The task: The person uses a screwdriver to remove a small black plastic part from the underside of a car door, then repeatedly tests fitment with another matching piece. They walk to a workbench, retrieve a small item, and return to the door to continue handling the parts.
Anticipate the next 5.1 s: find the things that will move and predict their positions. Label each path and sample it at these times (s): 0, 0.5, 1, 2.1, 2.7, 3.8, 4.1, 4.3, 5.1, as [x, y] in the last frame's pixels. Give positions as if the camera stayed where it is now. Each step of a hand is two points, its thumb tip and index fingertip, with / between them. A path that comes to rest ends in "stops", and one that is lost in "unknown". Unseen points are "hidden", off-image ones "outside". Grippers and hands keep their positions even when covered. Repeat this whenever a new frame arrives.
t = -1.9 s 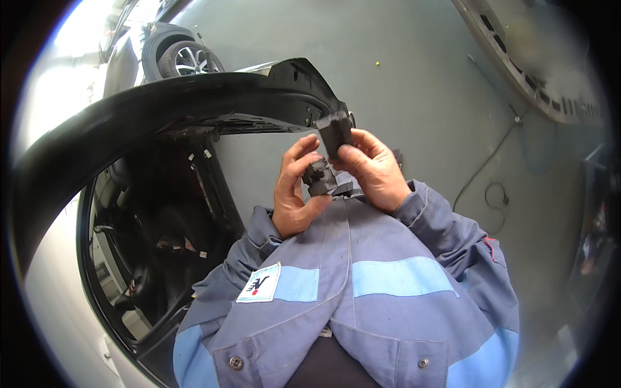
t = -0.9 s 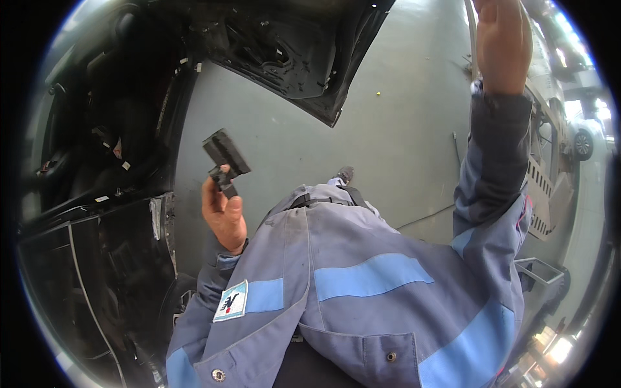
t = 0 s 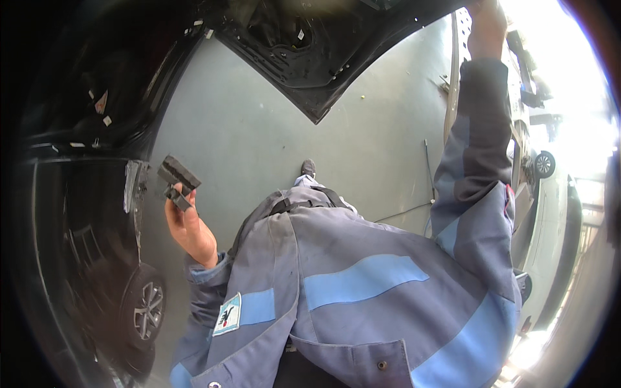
black plastic parts: [179, 180] [149, 214] [149, 285] [237, 338] [315, 368] [397, 294] [428, 209] [428, 166] [434, 74]
black car door: [310, 48] [189, 76] [119, 133] [172, 12] stops
left hand: [187, 209]/[177, 185] [169, 233]/[151, 215] [167, 293]/[154, 286] [248, 331]/[241, 341] [323, 368]/[315, 367] [393, 301]/[395, 292] [426, 215]/[425, 212] [429, 172]/[426, 171] [439, 78]/[432, 77]

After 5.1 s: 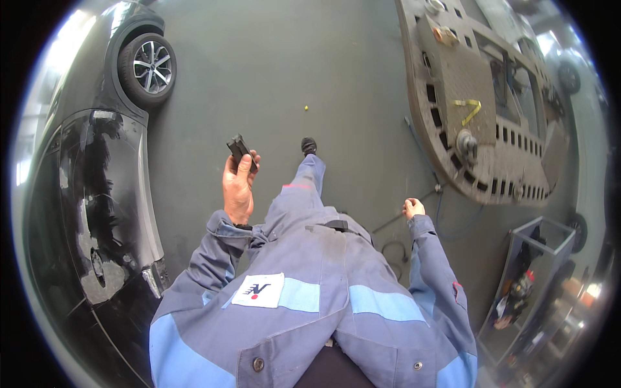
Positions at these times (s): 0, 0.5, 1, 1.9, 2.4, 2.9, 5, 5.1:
black plastic parts: [242, 153] [256, 5] [220, 18] outside outside outside hidden hidden
left hand: [247, 157]/[248, 151] [257, 6]/[260, 7] [227, 14]/[223, 20] outside outside outside unknown
right hand: [406, 201]/[406, 201] [386, 139]/[387, 144] [372, 42]/[375, 47] outside outside outside unknown

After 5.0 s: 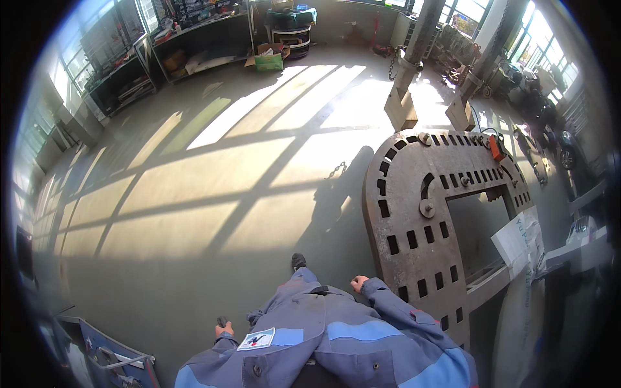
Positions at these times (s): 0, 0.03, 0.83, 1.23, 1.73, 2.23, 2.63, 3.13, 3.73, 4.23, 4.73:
black plastic parts: [221, 322] [222, 309] [256, 146] [258, 113] [288, 49] [295, 49] [310, 29] [329, 7] outside [353, 0] outside
left hand: [230, 326]/[223, 329] [229, 311]/[222, 314] [262, 148]/[255, 153] [262, 114]/[255, 118] [290, 52]/[284, 53] [298, 50]/[292, 52] [312, 30]/[307, 31] [330, 8]/[327, 8] [341, 0]/outside [352, 2]/[352, 0] [349, 1]/[347, 0]
right hand: [351, 289]/[353, 288] [353, 278]/[356, 278] [363, 152]/[365, 156] [350, 96]/[351, 100] [351, 81]/[353, 87] [354, 49]/[354, 52] [361, 48]/[362, 51] [363, 41]/[364, 44] [367, 32]/[367, 33] [367, 27]/[367, 29] [371, 25]/[372, 27]

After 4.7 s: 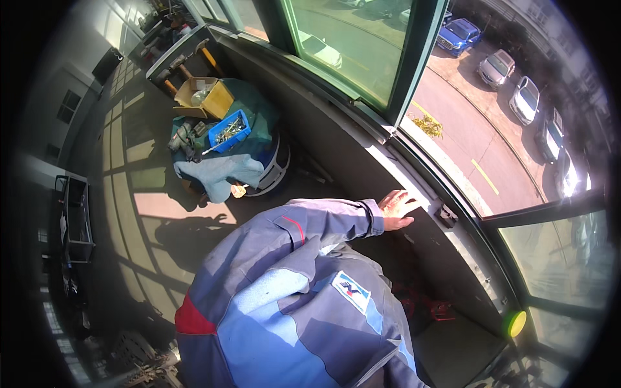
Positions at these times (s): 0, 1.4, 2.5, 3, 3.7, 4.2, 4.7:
left hand: [408, 217]/[416, 204] [185, 270]/[186, 268] [136, 247]/[137, 248] [136, 218]/[138, 220] [128, 147]/[130, 147] [134, 89]/[136, 86] [145, 64]/[147, 61]
right hand: [383, 311]/[381, 313] [236, 221]/[242, 216] [181, 187]/[186, 186] [159, 149]/[163, 150] [152, 65]/[156, 63] [176, 33]/[179, 28] [168, 35]/[169, 34]

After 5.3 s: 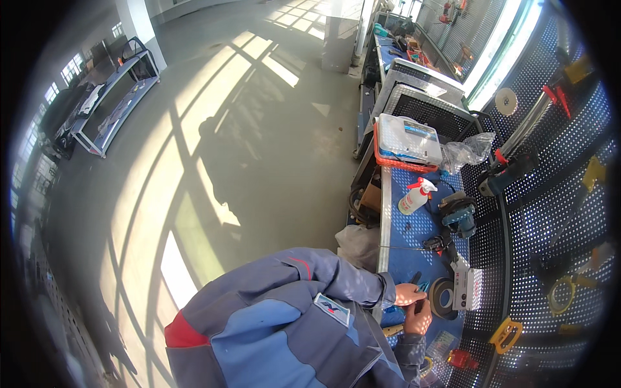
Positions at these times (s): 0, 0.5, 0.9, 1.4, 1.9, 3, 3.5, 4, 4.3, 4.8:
blue snack packet: [420, 294] [422, 296] [411, 309] [412, 307] [414, 296] [407, 295] stops
left hand: [425, 295]/[415, 299] [418, 299]/[414, 301] [422, 302]/[415, 302] [419, 304]/[415, 306] [418, 303]/[412, 307] [409, 310]/[402, 311] [409, 308]/[402, 309] [409, 310]/[403, 311] [409, 312]/[404, 312] [407, 307]/[402, 308]
right hand: [415, 301]/[418, 298] [414, 304]/[419, 303] [435, 304]/[436, 300] [420, 306]/[426, 300] [428, 302]/[428, 298] [402, 302]/[404, 299] [402, 303]/[404, 299] [404, 305]/[405, 302] [407, 304]/[407, 301] [411, 303]/[413, 301]

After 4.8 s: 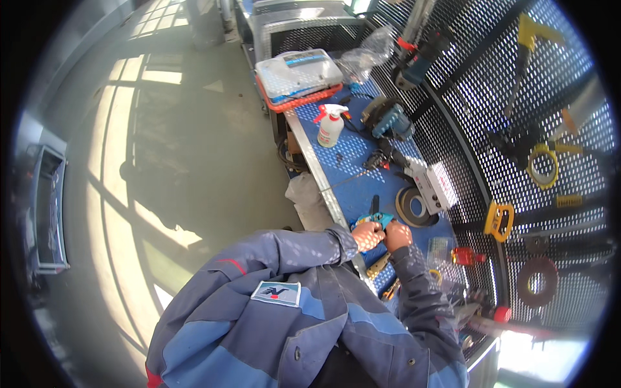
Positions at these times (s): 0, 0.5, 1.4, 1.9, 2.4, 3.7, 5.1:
blue snack packet: [376, 223] [396, 226] [440, 201] [440, 201] hidden hidden hidden
small dark snack piece: hidden [408, 244] [419, 348] outside outside [90, 334] hidden
left hand: [382, 235]/[379, 239] [394, 215]/[393, 220] [288, 226]/[289, 226] [229, 320]/[224, 320] [218, 328]/[222, 329] [184, 361]/[187, 360] [71, 357]/[70, 354]
right hand: [384, 230]/[385, 226] [405, 251]/[409, 243] [420, 351]/[413, 342] outside outside [89, 333]/[90, 335] [70, 326]/[71, 323]

